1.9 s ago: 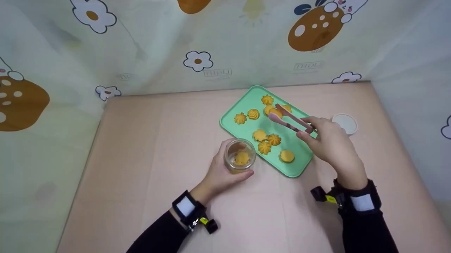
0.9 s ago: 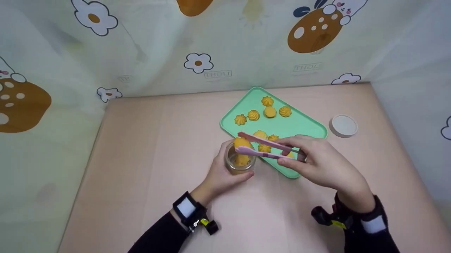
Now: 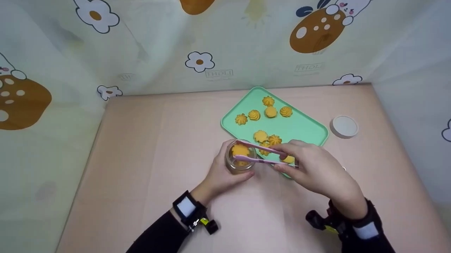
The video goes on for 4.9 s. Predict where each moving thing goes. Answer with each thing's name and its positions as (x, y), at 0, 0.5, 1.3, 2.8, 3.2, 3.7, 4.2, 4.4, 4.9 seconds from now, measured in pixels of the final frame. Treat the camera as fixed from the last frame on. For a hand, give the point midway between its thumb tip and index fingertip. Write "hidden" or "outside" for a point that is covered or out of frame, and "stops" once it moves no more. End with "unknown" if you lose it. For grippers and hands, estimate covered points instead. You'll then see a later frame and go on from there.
pink tongs: (264, 155) (263, 155) (268, 145) (279, 136) (278, 136) (277, 138) (275, 140) (275, 141) (278, 132)
yellow butter cookie: (240, 150) (237, 162) stops
yellow butter cookie: (261, 136) (261, 136) (261, 136) (261, 136) (261, 136) (261, 136) (259, 136) (257, 136) (258, 123)
right hand: (270, 161) (269, 163) (274, 152) (284, 141) (282, 142) (281, 143) (279, 146) (280, 147) (283, 139)

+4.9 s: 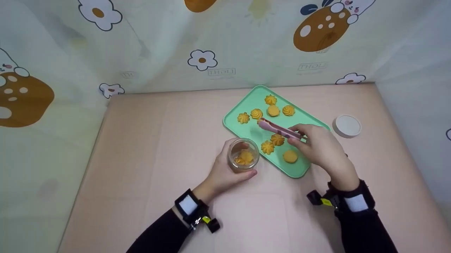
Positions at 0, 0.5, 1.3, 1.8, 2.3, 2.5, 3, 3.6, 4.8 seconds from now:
pink tongs: (281, 131) (280, 134) (269, 152) (267, 154) (265, 155) (266, 155) (273, 146) (307, 150) (308, 153)
yellow butter cookie: (261, 122) (254, 123) (242, 146) (240, 148) (239, 150) (241, 157) stops
right hand: (285, 138) (284, 142) (276, 159) (273, 162) (270, 162) (271, 162) (279, 153) (311, 157) (314, 160)

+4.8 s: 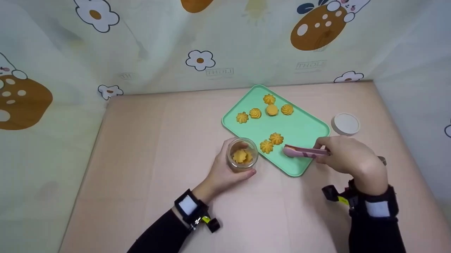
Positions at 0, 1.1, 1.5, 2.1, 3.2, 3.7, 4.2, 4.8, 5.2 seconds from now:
pink tongs: (307, 152) (290, 120) (279, 132) (272, 145) (267, 156) (269, 153) (291, 128) (297, 139) (294, 140)
yellow butter cookie: (288, 151) (271, 111) (252, 120) (246, 139) (240, 153) stops
right hand: (313, 158) (294, 129) (286, 140) (280, 154) (272, 162) (275, 158) (297, 138) (303, 144) (300, 146)

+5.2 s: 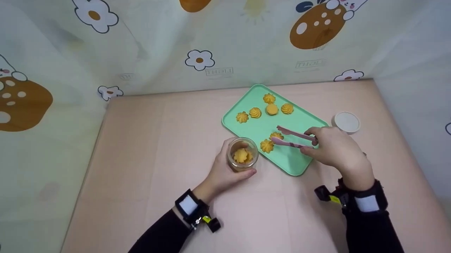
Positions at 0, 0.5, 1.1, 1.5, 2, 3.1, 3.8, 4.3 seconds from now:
pink tongs: (295, 139) (292, 139) (292, 138) (291, 138) (291, 135) (288, 129) (278, 145) (274, 155)
yellow star-ridged cookie: (277, 137) (276, 136) (276, 135) (276, 135) (275, 130) (264, 120) (250, 137) (244, 149)
right hand: (301, 145) (297, 145) (296, 144) (296, 144) (297, 141) (294, 138) (285, 152) (279, 161)

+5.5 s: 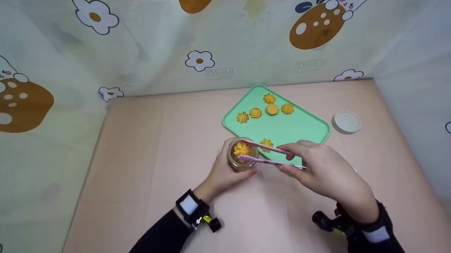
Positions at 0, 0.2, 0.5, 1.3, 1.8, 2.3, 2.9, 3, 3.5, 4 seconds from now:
pink tongs: (270, 155) (270, 155) (271, 155) (284, 127) (302, 113) (301, 114) (298, 115) (299, 115) (298, 122) (296, 123)
yellow swirl cookie: (288, 109) (288, 109) (288, 109) (288, 109) (288, 109) (288, 109) (288, 108) (288, 108) (283, 115) (282, 117)
right hand: (276, 162) (276, 162) (277, 162) (291, 135) (307, 121) (306, 121) (303, 122) (303, 122) (302, 128) (300, 129)

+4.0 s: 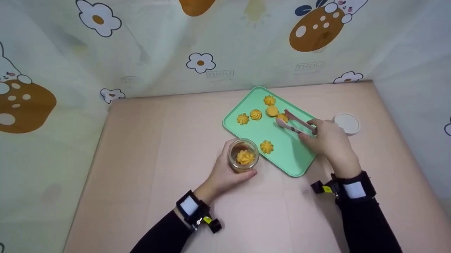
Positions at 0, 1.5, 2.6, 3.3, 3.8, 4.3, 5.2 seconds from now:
pink tongs: (296, 124) (296, 121) (276, 150) (273, 154) (270, 155) (269, 155) (275, 148)
yellow swirl cookie: (282, 118) (281, 113) (247, 143) (244, 149) (242, 151) (242, 150) (239, 158)
right hand: (300, 131) (301, 128) (284, 157) (279, 160) (275, 163) (274, 162) (282, 156)

